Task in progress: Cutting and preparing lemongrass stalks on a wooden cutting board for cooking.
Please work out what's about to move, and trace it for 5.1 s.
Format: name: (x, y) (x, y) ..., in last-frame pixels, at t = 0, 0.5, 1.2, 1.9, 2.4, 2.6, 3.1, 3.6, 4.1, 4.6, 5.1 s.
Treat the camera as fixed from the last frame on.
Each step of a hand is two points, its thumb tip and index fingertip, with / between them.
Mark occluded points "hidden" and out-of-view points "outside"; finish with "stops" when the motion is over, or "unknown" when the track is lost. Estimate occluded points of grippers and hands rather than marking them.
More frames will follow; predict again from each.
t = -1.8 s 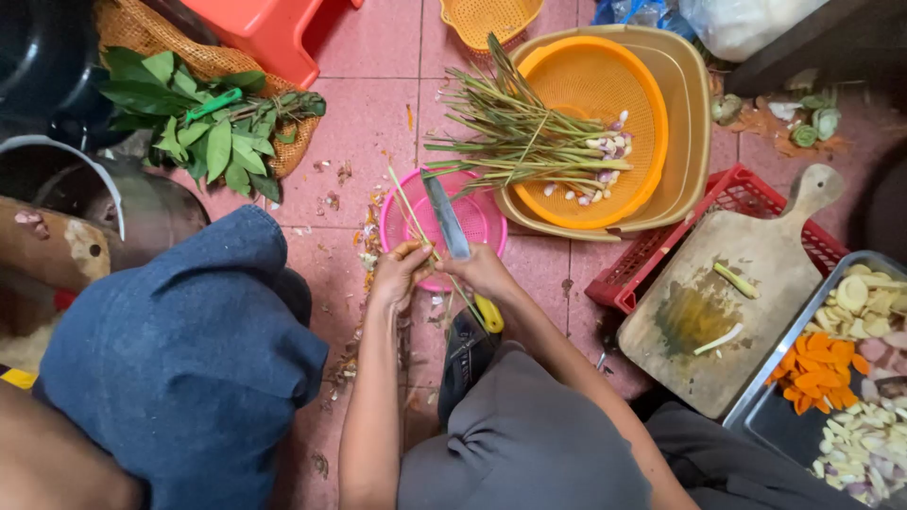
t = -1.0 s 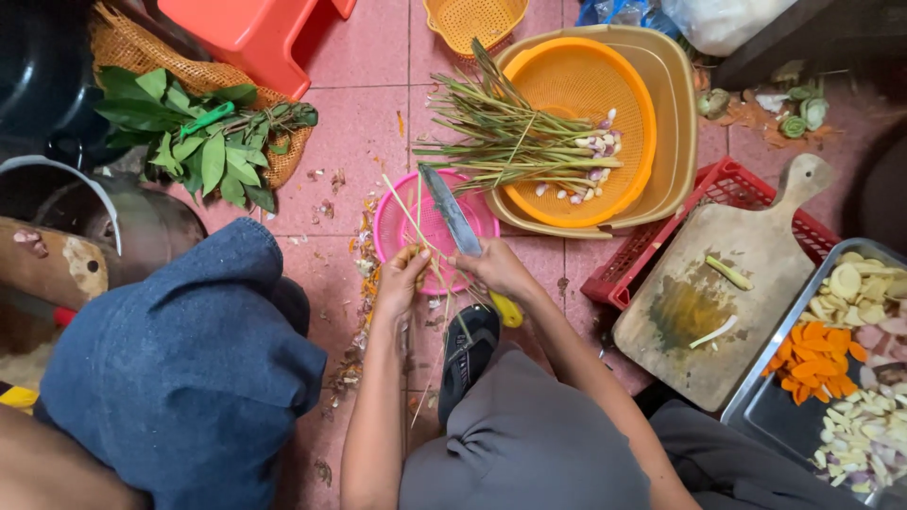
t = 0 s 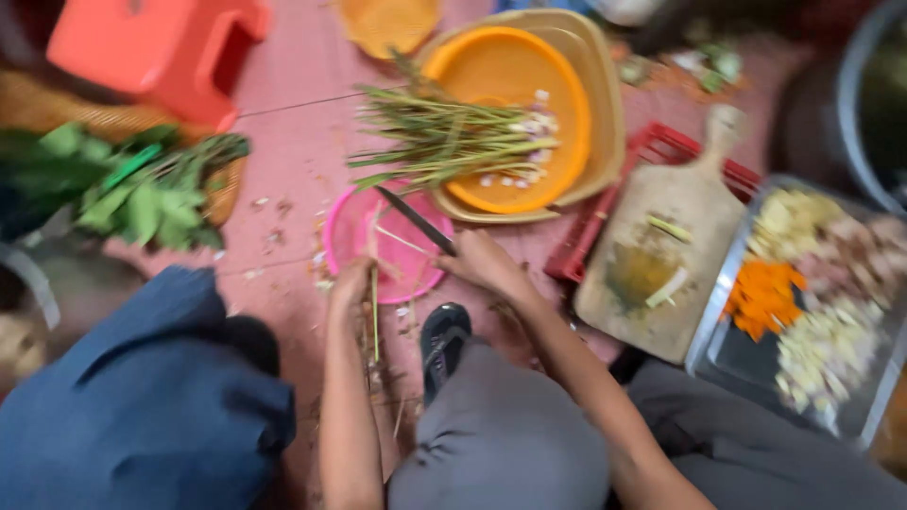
yellow-handled knife: (441, 241) (682, 229) (545, 200) (444, 215) (629, 272) (657, 332) (644, 326) (643, 320) (646, 295) (641, 282) (641, 295)
thin pale lemongrass stalk: (374, 290) (418, 268) hidden hidden hidden hidden hidden hidden hidden hidden hidden
short lemongrass piece: (667, 228) (606, 229) (519, 229) (347, 226) (607, 261) (641, 273) (657, 273) (653, 274) (646, 257) (647, 243) (646, 247)
left hand: (371, 260)/(380, 272) (412, 240)/(406, 226) (509, 225)/(505, 208) (335, 228)/(334, 213) (594, 262)/(591, 254) (623, 274)/(638, 266) (643, 276)/(641, 268) (638, 274)/(636, 266) (641, 253)/(639, 247) (636, 245)/(637, 238) (634, 250)/(635, 245)
right hand: (437, 262)/(451, 256) (677, 248)/(686, 236) (516, 216)/(516, 223) (427, 235)/(426, 218) (628, 279)/(636, 272) (651, 348)/(655, 354) (638, 339)/(643, 347) (637, 329)/(640, 341) (643, 300)/(646, 308) (639, 286)/(644, 294) (638, 301)/(642, 310)

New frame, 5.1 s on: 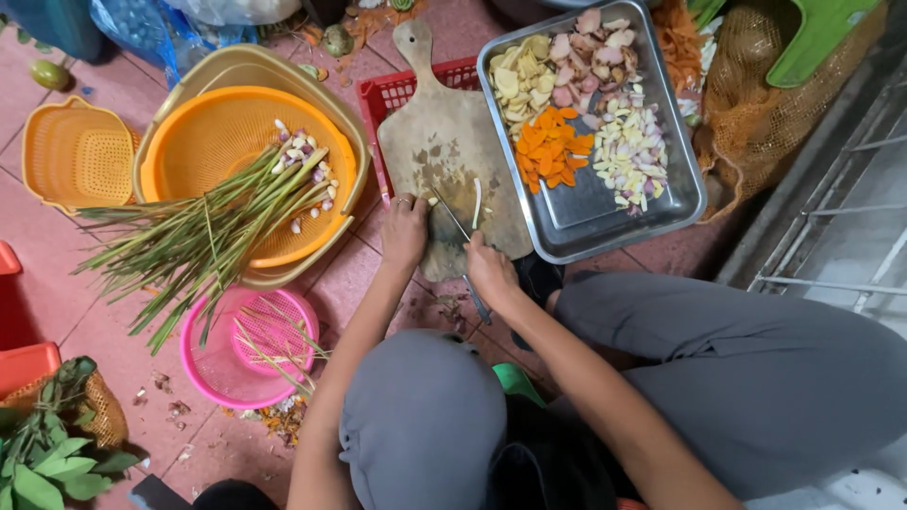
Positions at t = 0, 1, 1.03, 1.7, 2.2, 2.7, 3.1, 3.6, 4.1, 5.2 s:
yellow-handled knife: (466, 237) (534, 248) (528, 243) (473, 238) (476, 233) (470, 233) (469, 244) (455, 240) (446, 240) (461, 207)
short lemongrass piece: (429, 203) (453, 179) stops
left hand: (424, 212)/(423, 206) (410, 202)/(404, 197) (395, 213)/(392, 211) (332, 490)/(340, 456) (321, 505)/(315, 478) (313, 504)/(308, 477) (165, 265)/(130, 258) (236, 185)/(205, 173) (191, 189)/(196, 190) (363, 293)/(365, 259)
right hand: (466, 245)/(478, 246) (525, 265)/(539, 252) (519, 264)/(534, 247) (465, 259)/(482, 225) (467, 259)/(485, 222) (463, 276)/(482, 225) (462, 275)/(478, 234) (450, 269)/(464, 234) (440, 266)/(459, 231) (435, 243)/(435, 230)

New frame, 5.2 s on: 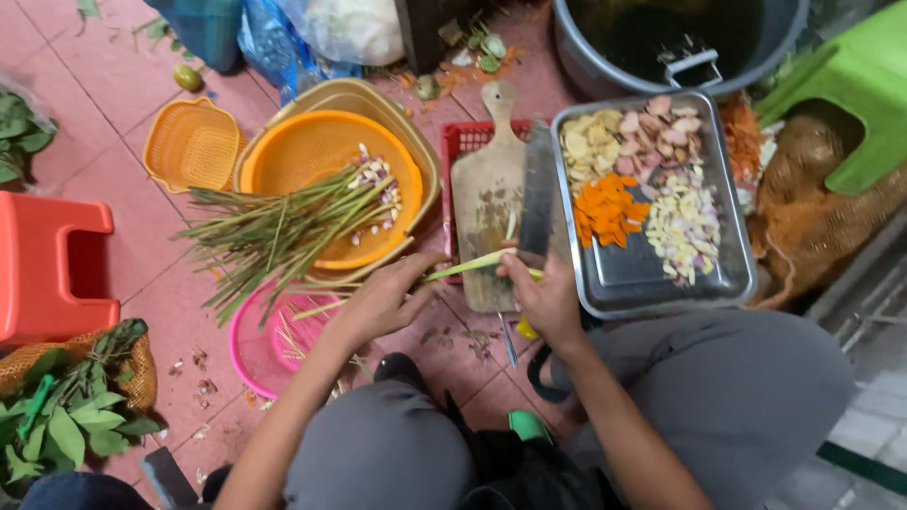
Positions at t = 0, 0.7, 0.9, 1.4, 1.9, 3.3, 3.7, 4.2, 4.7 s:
yellow-handled knife: (534, 234) (538, 281) (534, 286) (529, 291) (519, 283) (430, 299) (399, 292) (384, 280) (373, 326)
long lemongrass stalk: (404, 279) (412, 302) (414, 305) (418, 313) (411, 323) (333, 334) (313, 291) (323, 288) (107, 325)
left hand: (436, 288)/(445, 260) (491, 276)/(481, 272) (491, 278)/(481, 274) (496, 283)/(489, 278) (490, 277)/(479, 274) (315, 289)/(322, 281) (277, 243)/(274, 231) (334, 289)/(333, 275) (118, 335)/(124, 312)
right hand: (506, 259)/(506, 249) (543, 295)/(551, 293) (536, 300)/(545, 301) (528, 304)/(539, 307) (523, 294)/(529, 293) (427, 313)/(430, 319) (376, 313)/(385, 298) (368, 300)/(370, 297) (361, 338)/(370, 329)

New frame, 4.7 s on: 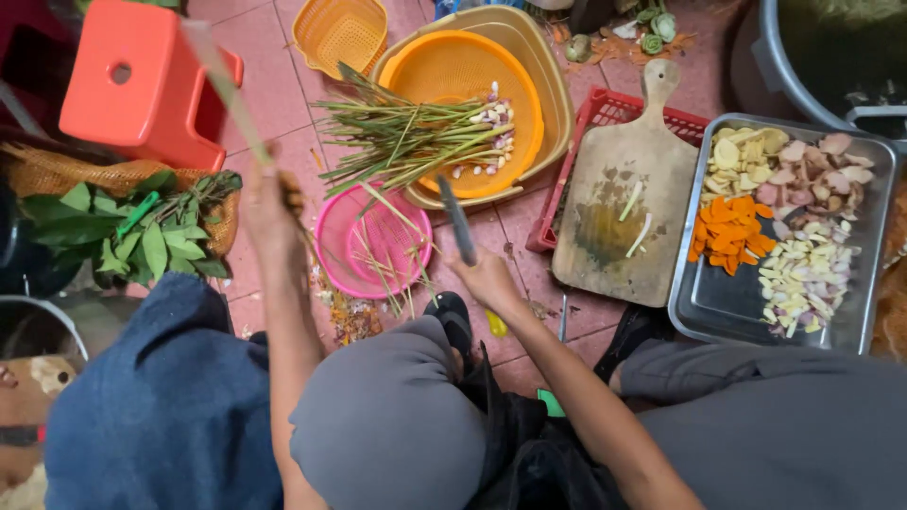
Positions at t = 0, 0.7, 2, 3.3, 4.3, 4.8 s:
yellow-handled knife: (468, 252) (615, 270) (642, 258) (503, 217) (401, 246) (407, 254)
long lemongrass stalk: (261, 153) (533, 239) (461, 321) (392, 248) (387, 265) (398, 270)
left hand: (267, 166)/(276, 148) (556, 242)/(568, 237) (483, 273)/(491, 271) (361, 195)/(378, 169) (350, 268)/(350, 265) (353, 275)/(351, 273)
right hand: (455, 258)/(462, 254) (623, 318)/(628, 274) (629, 272)/(663, 240) (479, 242)/(482, 218) (396, 263)/(396, 264) (404, 267)/(413, 273)

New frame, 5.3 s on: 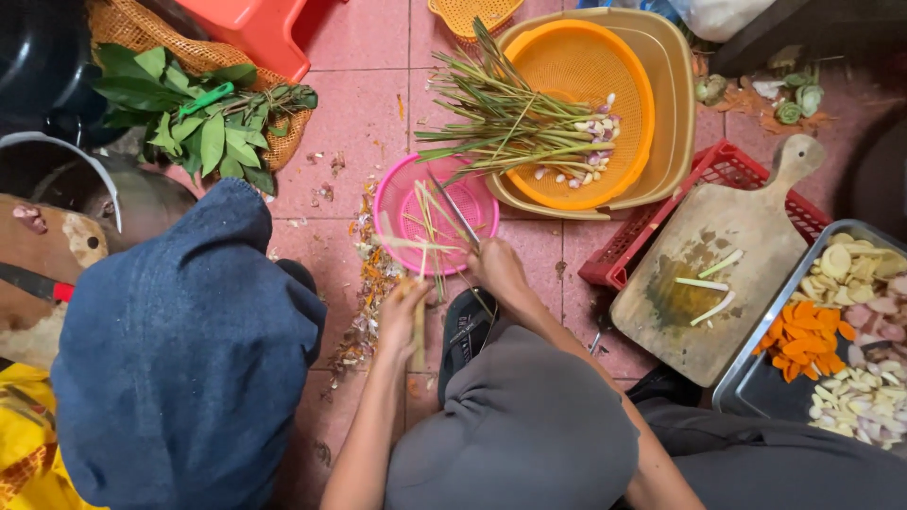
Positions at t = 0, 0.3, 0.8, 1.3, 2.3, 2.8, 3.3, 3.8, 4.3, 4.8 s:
yellow-handled knife: (472, 238) (462, 248) (518, 239) (482, 244) (663, 341) (701, 339) (686, 341) (678, 345) (672, 341) (671, 326)
long lemongrass stalk: (419, 297) (380, 322) (341, 335) (436, 249) hidden hidden hidden hidden hidden hidden
long lemongrass stalk: hidden hidden hidden hidden (585, 160) (588, 275) (576, 280) (591, 277) (585, 287) (578, 281)
left hand: (425, 286)/(426, 284) (398, 328)/(401, 329) (363, 333)/(368, 329) (379, 200)/(357, 188) (589, 168)/(601, 158) (594, 282)/(607, 282) (593, 300)/(604, 291) (665, 326)/(670, 317) (667, 331)/(664, 322) (664, 318)/(663, 306)
right hand: (464, 256)/(474, 260) (473, 253)/(469, 275) (521, 252)/(527, 252) (473, 256)/(484, 229) (662, 363)/(671, 359) (695, 354)/(699, 358) (682, 353)/(684, 363) (672, 354)/(676, 364) (665, 353)/(669, 362) (666, 339)/(673, 341)

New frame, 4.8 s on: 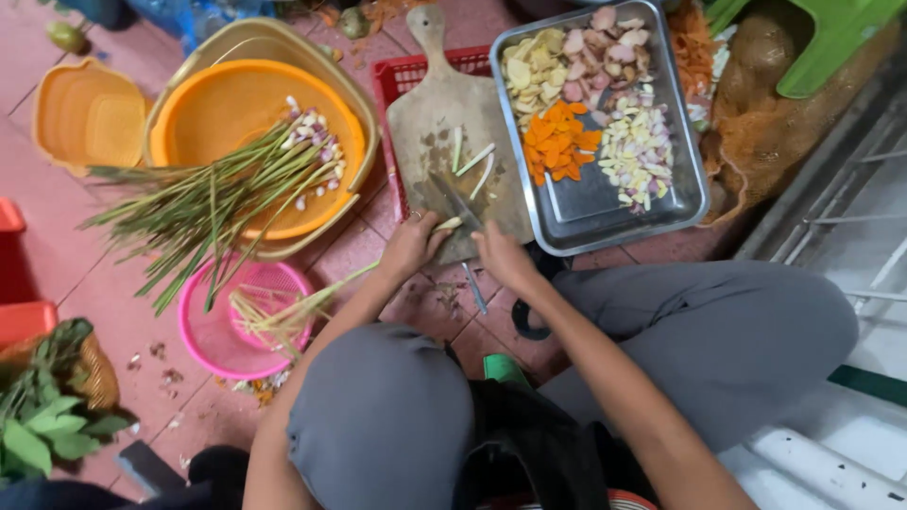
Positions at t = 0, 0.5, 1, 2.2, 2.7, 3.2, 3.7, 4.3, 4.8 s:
yellow-handled knife: (473, 224) (439, 228) (404, 302) (274, 231) (268, 266) (270, 288) (311, 257) (484, 255) (449, 241)
long lemongrass stalk: (366, 271) (333, 307) (287, 303) (238, 331) (214, 406) (269, 487) (286, 354) (398, 244) (396, 267)
left hand: (450, 233)/(442, 223) (392, 279)/(395, 255) (294, 256)/(303, 254) (252, 275)/(237, 274) (240, 377)/(246, 368) (263, 419)/(272, 426) (321, 301)/(324, 276) (425, 241)/(422, 233) (420, 255)/(413, 252)
right hand: (478, 237)/(487, 232) (420, 254)/(420, 245) (397, 312)/(402, 302) (255, 253)/(260, 252) (253, 285)/(259, 284) (253, 305)/(260, 304) (301, 276)/(313, 277) (510, 301)/(494, 258) (456, 258)/(460, 223)

